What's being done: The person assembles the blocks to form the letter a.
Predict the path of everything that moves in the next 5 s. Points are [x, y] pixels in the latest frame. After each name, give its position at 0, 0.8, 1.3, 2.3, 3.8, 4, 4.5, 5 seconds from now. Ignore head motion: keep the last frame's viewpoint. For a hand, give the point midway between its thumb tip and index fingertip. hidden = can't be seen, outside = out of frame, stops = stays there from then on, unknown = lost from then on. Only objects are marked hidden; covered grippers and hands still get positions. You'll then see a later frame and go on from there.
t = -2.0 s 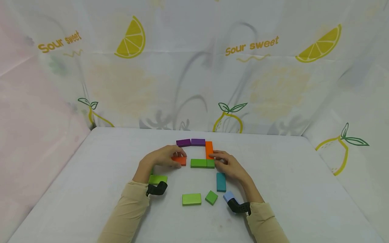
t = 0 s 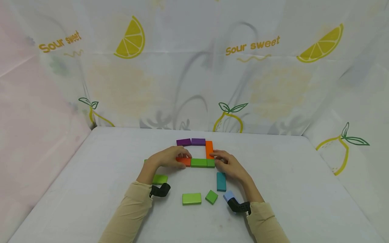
left hand: [185, 164] [185, 164] [184, 164] [185, 164] [160, 159] [155, 164] [149, 171] [149, 175]
right hand: [210, 159] [210, 159] [210, 159] [210, 159] [216, 163] [219, 167] [221, 177] [219, 181]

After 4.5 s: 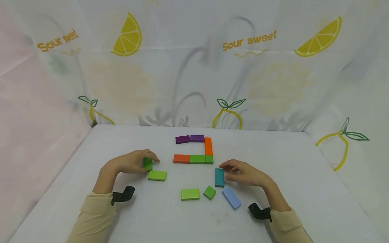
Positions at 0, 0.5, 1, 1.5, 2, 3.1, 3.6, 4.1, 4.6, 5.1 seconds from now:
green rectangular block: [148, 164] [148, 165] [153, 167] [156, 168] [156, 168] [159, 170] [162, 171] [165, 171] stops
lime green rectangular block: [157, 175] [158, 176] [166, 178] [169, 179] [169, 179] [169, 179] [173, 179] [176, 180] stops
left hand: [148, 168] [148, 171] [154, 175] [157, 174] [155, 171] [162, 168] [163, 168] [164, 167] stops

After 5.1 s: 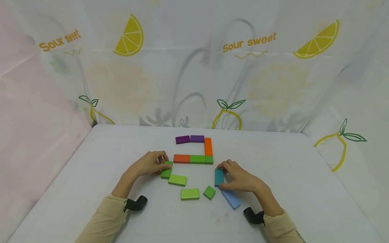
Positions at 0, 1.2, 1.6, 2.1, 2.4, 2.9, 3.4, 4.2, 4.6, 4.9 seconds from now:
wider lime green rectangular block: [190, 194] [190, 194] [190, 194] [190, 194] [190, 194] [185, 197] stops
right hand: [215, 179] [198, 176] [178, 181] [176, 181] [176, 183] [175, 185] [174, 187] [173, 187] [174, 185] [182, 187]

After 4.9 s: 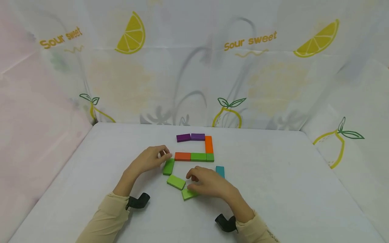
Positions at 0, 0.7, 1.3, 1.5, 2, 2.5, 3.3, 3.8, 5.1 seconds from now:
wider lime green rectangular block: [190, 194] [191, 191] [195, 188] [196, 187] stops
left hand: [168, 158] [176, 187] stops
right hand: [184, 185] [189, 193] [193, 190] [194, 189] [193, 187] stops

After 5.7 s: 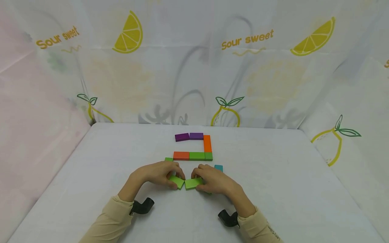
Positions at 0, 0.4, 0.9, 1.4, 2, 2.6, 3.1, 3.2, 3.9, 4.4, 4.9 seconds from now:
right hand: [191, 185] [195, 180] [211, 169] [214, 170] [214, 175] [214, 174] [216, 171] [216, 172] [216, 170] [213, 169] [210, 169]

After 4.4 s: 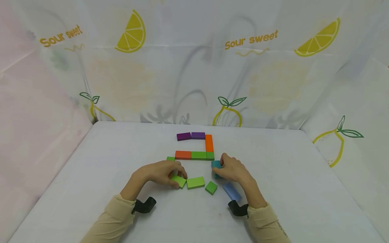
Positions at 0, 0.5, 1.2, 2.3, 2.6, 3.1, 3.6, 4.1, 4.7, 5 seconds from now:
right hand: [215, 169] [212, 169] [210, 169] [209, 167] [209, 166] [209, 166] [209, 166] [210, 173] [209, 186] [210, 189]

